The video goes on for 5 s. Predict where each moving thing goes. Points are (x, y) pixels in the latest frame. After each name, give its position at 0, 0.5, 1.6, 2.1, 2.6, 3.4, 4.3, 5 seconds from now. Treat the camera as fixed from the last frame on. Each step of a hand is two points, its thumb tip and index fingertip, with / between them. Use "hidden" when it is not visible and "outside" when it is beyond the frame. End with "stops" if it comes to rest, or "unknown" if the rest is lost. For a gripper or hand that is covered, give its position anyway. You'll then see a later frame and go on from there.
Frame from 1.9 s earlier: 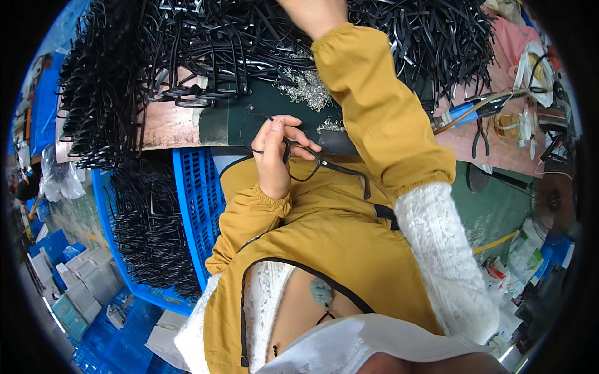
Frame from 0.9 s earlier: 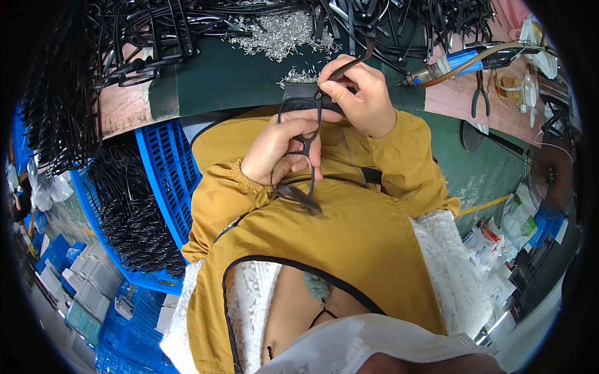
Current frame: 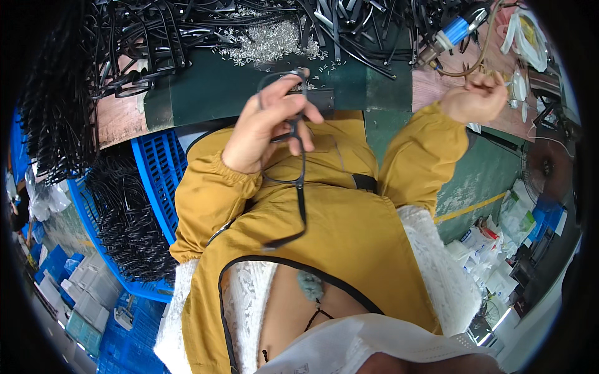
blue and black electric screwdriver: (457, 31) (450, 54) (390, 74) (397, 38) (383, 54) (430, 49) (440, 44) (440, 44)
black eyeglass frame: (294, 129) (307, 127) (309, 156) (287, 126) (285, 154) (141, 180) hidden hidden
black temple arm: (317, 68) (312, 57) (264, 83) (229, 59) (320, 221) (207, 146) hidden hidden
left hand: (301, 89)/(308, 73) (316, 96)/(325, 73) (315, 122)/(332, 120) (272, 104)/(307, 94) (300, 139)/(308, 130) (152, 151)/(146, 146) outside outside
right hand: (499, 77)/(497, 64) (485, 60)/(449, 22) (400, 79)/(373, 58) (428, 32)/(393, 18) (422, 55)/(362, 29) (467, 41)/(436, 28) (411, 26)/(411, 14) (474, 99)/(493, 86)

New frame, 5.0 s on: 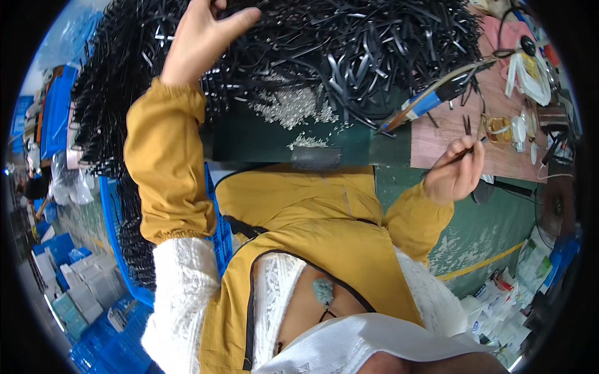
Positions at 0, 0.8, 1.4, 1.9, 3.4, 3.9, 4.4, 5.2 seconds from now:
blue and black electric screwdriver: (427, 102) (427, 102) (427, 102) (427, 102) (381, 98) (377, 142) (371, 142) (416, 105)
black eyeglass frame: hidden (285, 188) (248, 166) (300, 193) (303, 196) (319, 204) (320, 204) (307, 201)
black temple arm: (459, 155) (346, 136) (252, 172) (301, 201) (304, 194) (306, 206) (306, 205) (312, 199)
black temple arm: hidden hidden hidden (340, 145) (261, 141) (282, 140) (282, 138) (333, 131)
left hand: (255, 4)/(234, 2) (306, 200)/(281, 168) (236, 149)/(255, 141) (297, 173)/(324, 188) (300, 176)/(320, 172) (324, 175)/(332, 174) (322, 174)/(334, 176) (312, 177)/(325, 174)
right hand: (462, 150)/(478, 134) (318, 149)/(319, 142) (239, 59)/(236, 48) (338, 137)/(336, 131) (394, 84)/(381, 63) (375, 140)/(377, 119) (365, 141)/(363, 135) (323, 145)/(323, 142)

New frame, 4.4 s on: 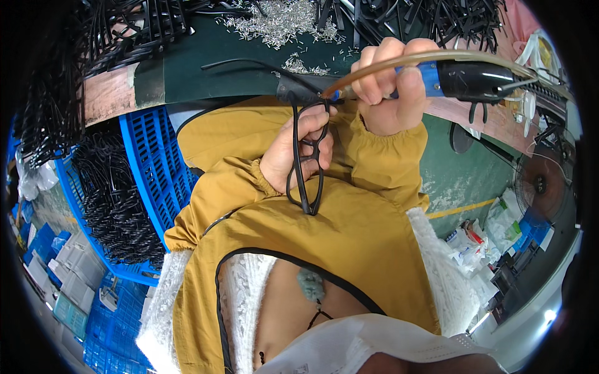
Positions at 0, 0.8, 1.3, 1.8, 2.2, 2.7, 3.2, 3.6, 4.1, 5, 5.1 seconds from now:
blue and black electric screwdriver: (423, 79) (459, 47) (459, 47) (459, 47) (459, 47) (429, 74) (418, 84) (429, 65) (431, 46) (413, 40) (406, 36)
black eyeglass frame: (314, 151) (299, 148) (298, 151) (298, 152) (307, 154) (314, 152) (314, 154) (305, 153) (265, 89) (297, 149) (296, 152)
black temple arm: (296, 152) (304, 145) (306, 146) (307, 148) (301, 150) (296, 155) (294, 157) (296, 157) (317, 148) (359, 132) (359, 132)
black temple arm: (262, 64) (339, 57) (364, 63) (336, 62) (276, 50) (264, 67) (265, 70) (262, 58) (340, 135) (336, 224) (336, 226)
left hand: (319, 112)/(332, 114) (306, 116)/(321, 111) (306, 118)/(323, 114) (308, 114)/(322, 115) (315, 110)/(331, 116) (317, 107)/(335, 112) (317, 108)/(335, 116) (310, 107)/(332, 118) (286, 101)/(276, 52) (296, 142)/(319, 124) (295, 141)/(316, 126)
right hand: (412, 76)/(404, 66) (324, 73)/(322, 70) (328, 79)/(329, 71) (316, 82)/(314, 75) (502, 81)/(495, 57) (465, 96)/(419, 32) (424, 87)/(412, 51) (448, 58)/(421, 46) (448, 31)/(422, 25) (410, 14)/outside (396, 8)/(388, 1)

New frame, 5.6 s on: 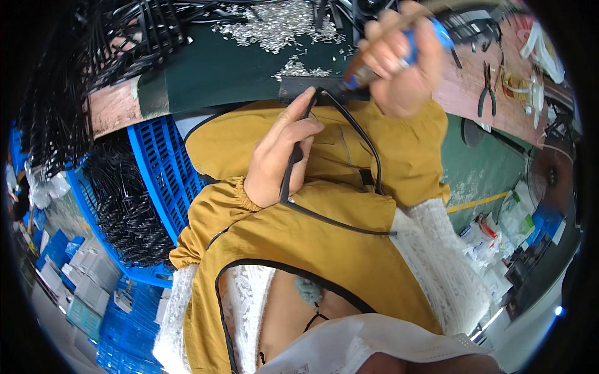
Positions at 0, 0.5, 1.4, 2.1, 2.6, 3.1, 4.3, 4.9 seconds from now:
blue and black electric screwdriver: (421, 42) (462, 50) (458, 40) (467, 50) stops
black eyeglass frame: (297, 151) (110, 193) hidden hidden hidden hidden hidden hidden
black eyeglass frame: hidden hidden hidden hidden hidden outside (271, 123) (243, 108)
black temple arm: hidden hidden hidden hidden hidden (493, 90) (379, 58) (353, 84)
bunch of assembled black eyeglasses: (133, 47) (133, 47) (38, 99) hidden hidden hidden hidden hidden
left hand: (299, 134)/(315, 123) (113, 167)/(104, 166) unknown
right hand: (428, 23)/(403, 18) (469, 34)/(455, 21) (455, 34)/(446, 23) (436, 13)/(446, 1) (438, 7)/(441, 4) (513, 91)/(508, 82) (337, 62)/(329, 61) (323, 99)/(307, 75)

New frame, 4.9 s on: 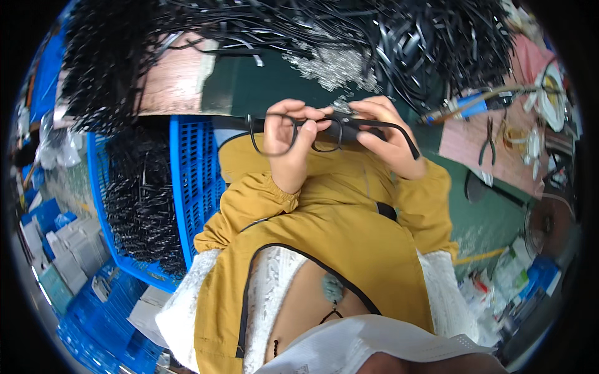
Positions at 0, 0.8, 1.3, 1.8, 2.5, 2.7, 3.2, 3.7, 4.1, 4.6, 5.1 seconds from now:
blue and black electric screwdriver: (472, 105) (472, 105) (472, 105) (472, 105) (472, 105) (471, 106) (452, 98) (439, 121) (446, 109) (455, 99) (446, 101)
black eyeglass frame: (298, 126) (295, 107) (341, 169) (337, 171) (326, 145) (325, 146) (340, 181) (344, 180) (342, 183) (325, 128) (339, 176)
black temple arm: (386, 124) (251, 71) (344, 172) (343, 168) (333, 134) (326, 138) (332, 178) (325, 179) (329, 179) (358, 174) (389, 168)
black temple arm: hidden hidden (399, 121) (401, 115) (342, 80) (318, 70) (311, 94) (314, 103) (317, 100) (367, 175) (371, 235)
left hand: (311, 121)/(299, 102) (285, 91)/(298, 95) (351, 150)/(370, 158) (348, 154)/(367, 145) (344, 110)/(340, 87) (334, 112)/(339, 93) (350, 148)/(358, 148) (355, 149)/(364, 148) (354, 147)/(364, 150) (349, 137)/(344, 105) (344, 163)/(364, 148)
right hand: (362, 133)/(353, 112) (456, 81)/(449, 62) (383, 121)/(380, 118) (372, 119)/(371, 114) (501, 134)/(498, 118) (489, 94)/(476, 73) (478, 99)/(452, 75) (448, 124)/(427, 109) (458, 100)/(438, 97) (470, 87)/(453, 78) (443, 78)/(431, 67)

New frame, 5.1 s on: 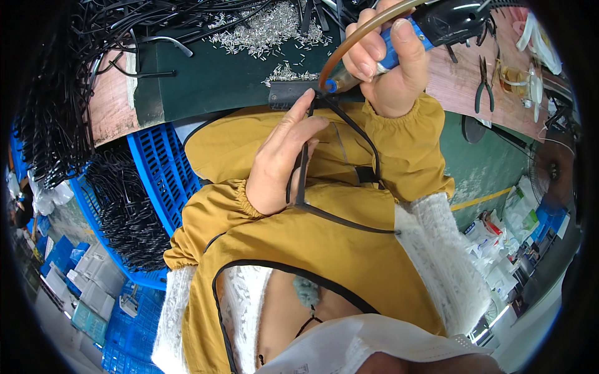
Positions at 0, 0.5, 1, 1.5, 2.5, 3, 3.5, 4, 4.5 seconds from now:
blue and black electric screwdriver: (407, 39) (399, 25) (457, 52) (457, 36) stops
black eyeglass frame: (304, 154) (288, 156) (131, 109) stops
black eyeglass frame: hidden hidden hidden hidden (243, 117) (272, 140) (229, 123) (297, 145) (302, 149)
black temple arm: (363, 134) (351, 138) (151, 76) (152, 72) (153, 62) stops
black temple arm: (348, 223) (338, 229) (198, 147) (102, 83) stops
black temple arm: hidden hidden hidden (466, 67) (376, 69) (333, 66) (246, 107) (304, 146) (311, 146)
left hand: (303, 141)/(321, 120) (296, 135)/(310, 125) (114, 93)/(90, 104) outside (257, 107)/(238, 93) (300, 136)/(267, 120) (229, 100)/(242, 83) (301, 121)/(328, 126) (308, 127)/(333, 115)
right hand: (408, 9)/outside (381, 6)/(361, 14) (451, 39)/(457, 29) (458, 68)/(451, 74) (330, 72)/(327, 65) (308, 73)/(305, 68) outside (324, 75)/(324, 72) (321, 85)/(324, 78)

